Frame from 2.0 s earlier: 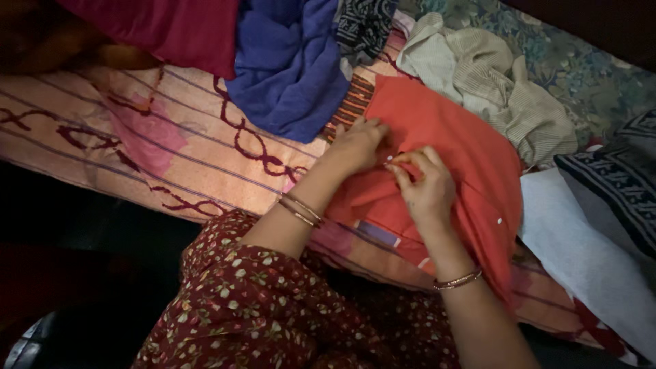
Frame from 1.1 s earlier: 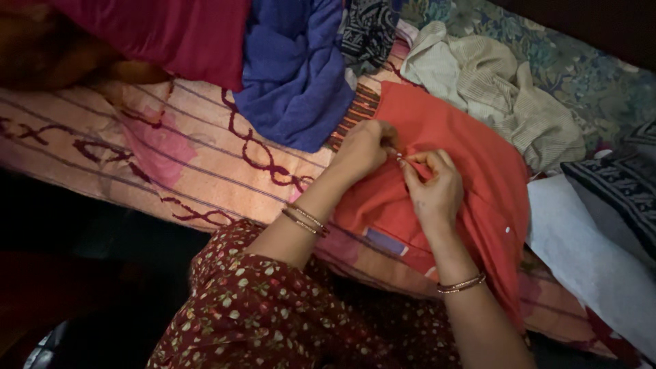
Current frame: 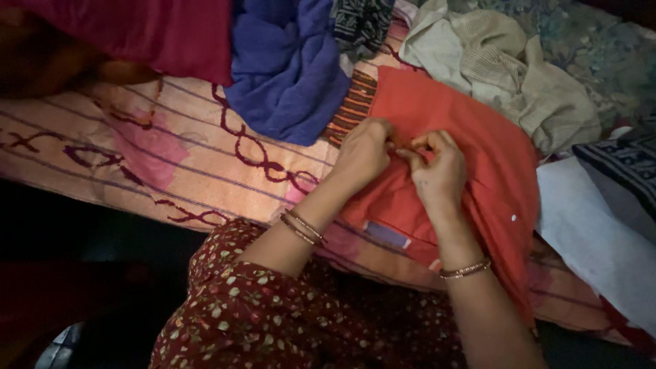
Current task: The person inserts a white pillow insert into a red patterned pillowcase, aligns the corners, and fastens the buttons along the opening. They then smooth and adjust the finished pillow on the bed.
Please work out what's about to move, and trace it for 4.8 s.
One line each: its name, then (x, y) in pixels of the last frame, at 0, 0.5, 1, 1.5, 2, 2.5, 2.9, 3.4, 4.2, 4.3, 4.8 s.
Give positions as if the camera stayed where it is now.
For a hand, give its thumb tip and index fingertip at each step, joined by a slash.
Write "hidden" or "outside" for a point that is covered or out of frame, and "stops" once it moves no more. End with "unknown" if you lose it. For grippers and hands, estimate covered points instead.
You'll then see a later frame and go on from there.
orange-red pillow with plaid front: (446, 176) (436, 182) (437, 181) (422, 175) (414, 166) (418, 168) (411, 167) (408, 164) (406, 171) stops
left hand: (386, 145)/(392, 138) (381, 150)/(350, 120) (389, 139)/(364, 104) (380, 165)/(381, 132) (387, 166)/(379, 154) (426, 175)/(428, 127) (402, 161)/(394, 112) (395, 152)/(379, 113) (392, 130)/(373, 87) (395, 137)/(380, 95) (392, 141)/(378, 105)
right hand: (402, 149)/(417, 146) (523, 171)/(531, 167) (508, 186)/(534, 170) (497, 167)/(504, 149) (464, 166)/(468, 166) (452, 163)/(478, 127) (438, 165)/(466, 131) (449, 169)/(477, 144) (475, 168)/(502, 135) (433, 165)/(459, 134) (390, 179)/(419, 137)

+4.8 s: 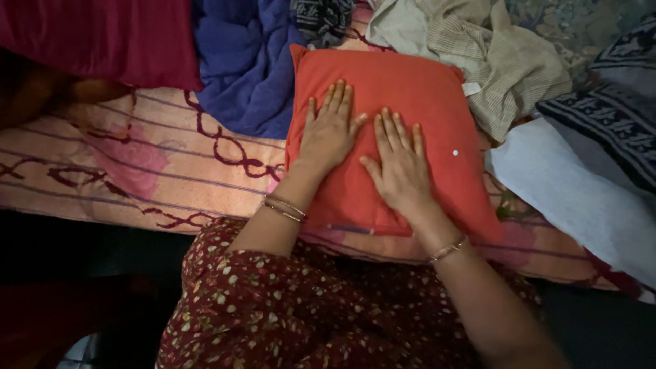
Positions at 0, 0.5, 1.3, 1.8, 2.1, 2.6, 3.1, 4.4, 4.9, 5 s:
orange-red pillow with plaid front: (385, 144) (383, 141) (395, 79) (385, 138) (385, 147) (379, 141) (380, 148) (380, 143) (384, 147) (382, 140)
left hand: (364, 119)/(345, 86) (364, 116)/(346, 83) (291, 47)/(285, 35) (286, 57)/(300, 64) (380, 116)/(372, 70) (396, 143)/(386, 96) (391, 157)/(382, 121) (341, 111)/(315, 81) (401, 166)/(398, 133) (397, 157)/(395, 126)
right hand: (364, 155)/(385, 109) (364, 157)/(382, 115) (476, 110)/(508, 76) (503, 125)/(488, 104) (486, 134)/(515, 82) (406, 130)/(428, 88) (390, 148)/(396, 120) (437, 127)/(454, 114) (403, 142)/(407, 114) (403, 140)/(409, 113)

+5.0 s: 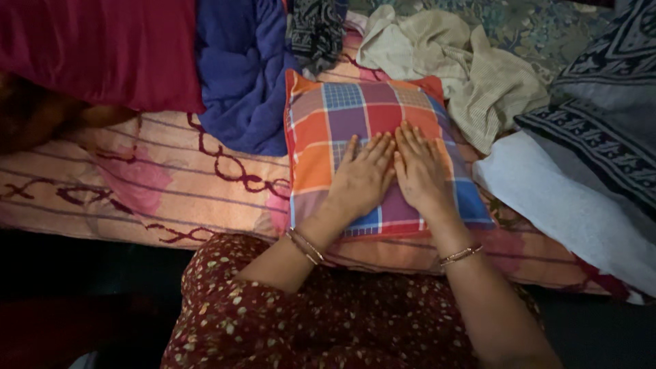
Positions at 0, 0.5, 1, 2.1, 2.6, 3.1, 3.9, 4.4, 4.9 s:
orange-red pillow with plaid front: (377, 156) (373, 155) (377, 157) (383, 159) (373, 165) (394, 127) (360, 162) stops
left hand: (392, 172)/(389, 142) (347, 131)/(324, 103) (344, 136)/(325, 107) (383, 157)/(379, 126) (304, 111)/(290, 112) (294, 63)/(293, 41) (305, 128)/(282, 106) (307, 128)/(291, 106) (424, 216)/(417, 165)
right hand: (398, 155)/(403, 129) (419, 120)/(433, 103) (356, 94)/(369, 84) (395, 149)/(400, 121) (444, 141)/(447, 138) (509, 124)/(507, 103) (406, 152)/(412, 134) (320, 194)/(323, 148) (419, 141)/(437, 123)

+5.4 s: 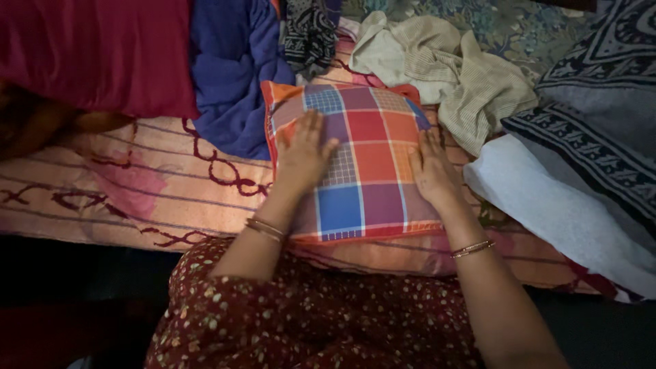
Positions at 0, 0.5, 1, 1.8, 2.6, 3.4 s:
orange-red pillow with plaid front: (359, 162) (357, 163) (355, 161) (356, 153) (367, 145) (384, 124)
left hand: (335, 141)/(318, 113) (360, 151)/(357, 125) (307, 111)/(287, 96) (330, 140)/(305, 115) (335, 207)/(348, 159) (320, 149)/(293, 118)
right hand: (413, 147)/(425, 130) (412, 148)/(423, 131) (414, 146)/(425, 128) (421, 160)/(435, 142) (437, 181)/(450, 156) (455, 151)/(458, 143)

